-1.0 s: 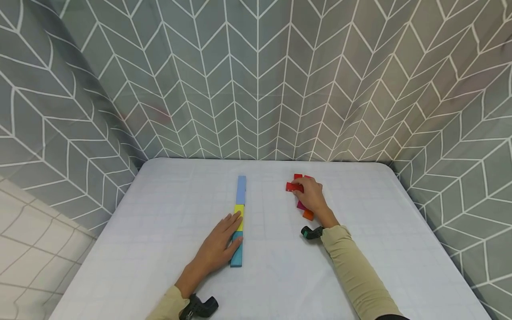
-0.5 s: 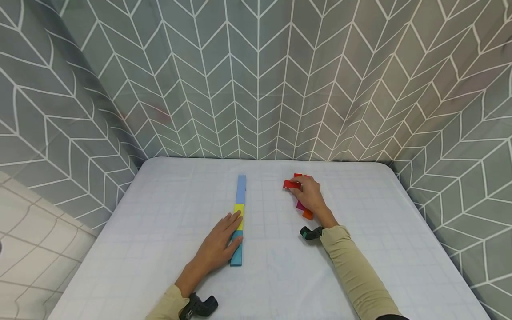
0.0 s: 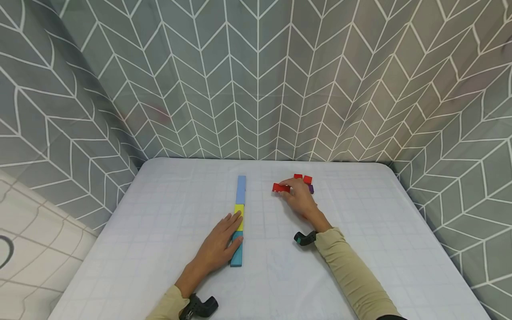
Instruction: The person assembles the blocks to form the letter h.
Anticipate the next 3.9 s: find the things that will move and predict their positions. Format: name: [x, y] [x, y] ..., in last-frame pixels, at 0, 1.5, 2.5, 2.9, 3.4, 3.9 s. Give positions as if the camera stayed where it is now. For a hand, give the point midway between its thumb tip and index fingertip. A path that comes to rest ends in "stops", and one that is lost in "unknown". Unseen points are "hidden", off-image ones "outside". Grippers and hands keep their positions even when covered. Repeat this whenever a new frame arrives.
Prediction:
long red block: [281, 188] [255, 207] stops
right hand: [279, 190] [252, 210] [249, 211] [252, 209] [268, 195] [283, 188]

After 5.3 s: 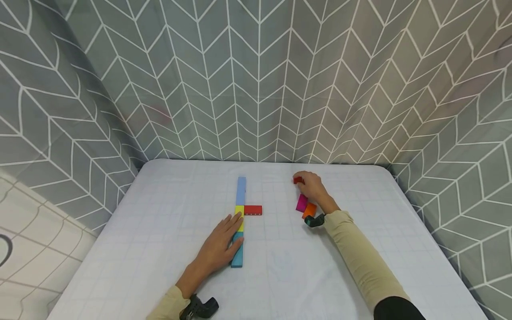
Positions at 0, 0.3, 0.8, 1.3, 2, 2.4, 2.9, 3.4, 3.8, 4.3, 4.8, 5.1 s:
small red square block: [298, 180] [297, 181] [297, 180] [297, 180] [294, 184] [291, 187] [285, 192] [276, 198] [272, 204] [268, 209] stops
right hand: [295, 181] [295, 182] [294, 181] [295, 182] [292, 185] [290, 189] [284, 194] [275, 200] [269, 205] [265, 211] stops

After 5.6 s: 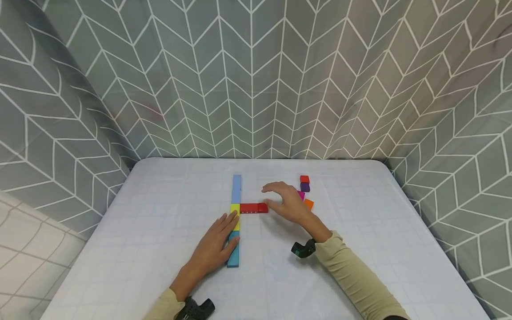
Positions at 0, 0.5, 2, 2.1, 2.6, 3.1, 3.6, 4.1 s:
small orange-red square block: [305, 179] [305, 179] [311, 181] [312, 181] [311, 180] [308, 180] [297, 184] [290, 190]
right hand: [261, 198] [276, 189] [309, 182] [309, 183] [309, 182] [307, 182] [296, 187] [287, 193]

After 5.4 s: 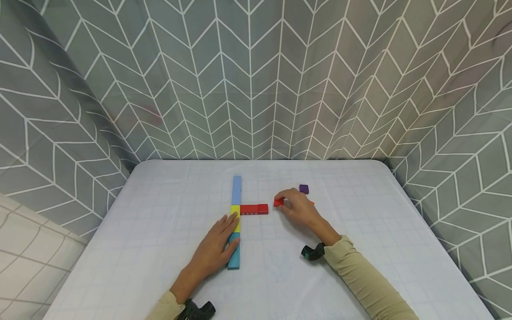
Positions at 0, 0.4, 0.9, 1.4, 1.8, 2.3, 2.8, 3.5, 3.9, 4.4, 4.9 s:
magenta rectangular block: [299, 200] [299, 200] [299, 200] [299, 200] [299, 200] [305, 202] [309, 204] hidden hidden hidden hidden
orange rectangular block: [307, 208] [307, 208] [307, 208] [307, 208] [307, 208] [309, 214] [311, 221] [319, 217] stops
right hand: [277, 205] [274, 209] [271, 211] [270, 212] [270, 210] [282, 204] [303, 204] [303, 190] [303, 190] [300, 191] [296, 196]

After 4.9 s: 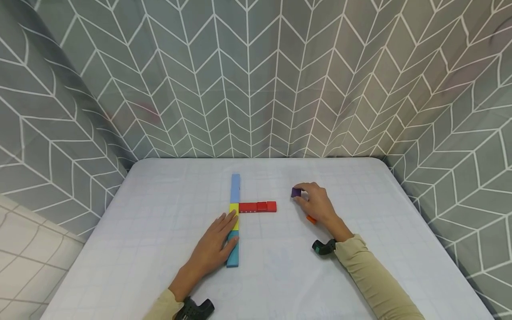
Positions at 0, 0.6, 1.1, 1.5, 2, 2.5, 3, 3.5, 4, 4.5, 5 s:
small purple block: [296, 192] [291, 197] [286, 201] [283, 204] stops
right hand: [294, 194] [288, 198] [283, 203] [280, 207] [278, 209] [278, 209] [277, 209] [278, 208] [290, 202] [284, 209] [285, 209]

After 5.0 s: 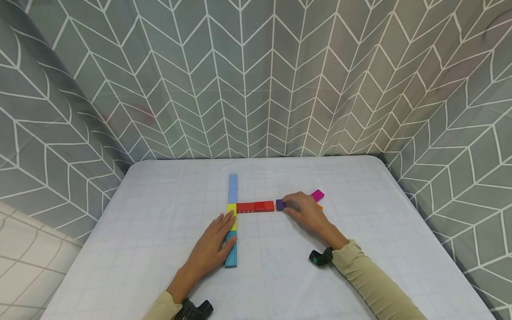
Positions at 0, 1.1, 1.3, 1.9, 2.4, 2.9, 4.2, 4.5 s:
small purple block: [281, 204] [275, 209] [273, 211] [270, 214] stops
right hand: [283, 208] [277, 212] [275, 214] [272, 218] [272, 221] [273, 216] [312, 199] [314, 199]

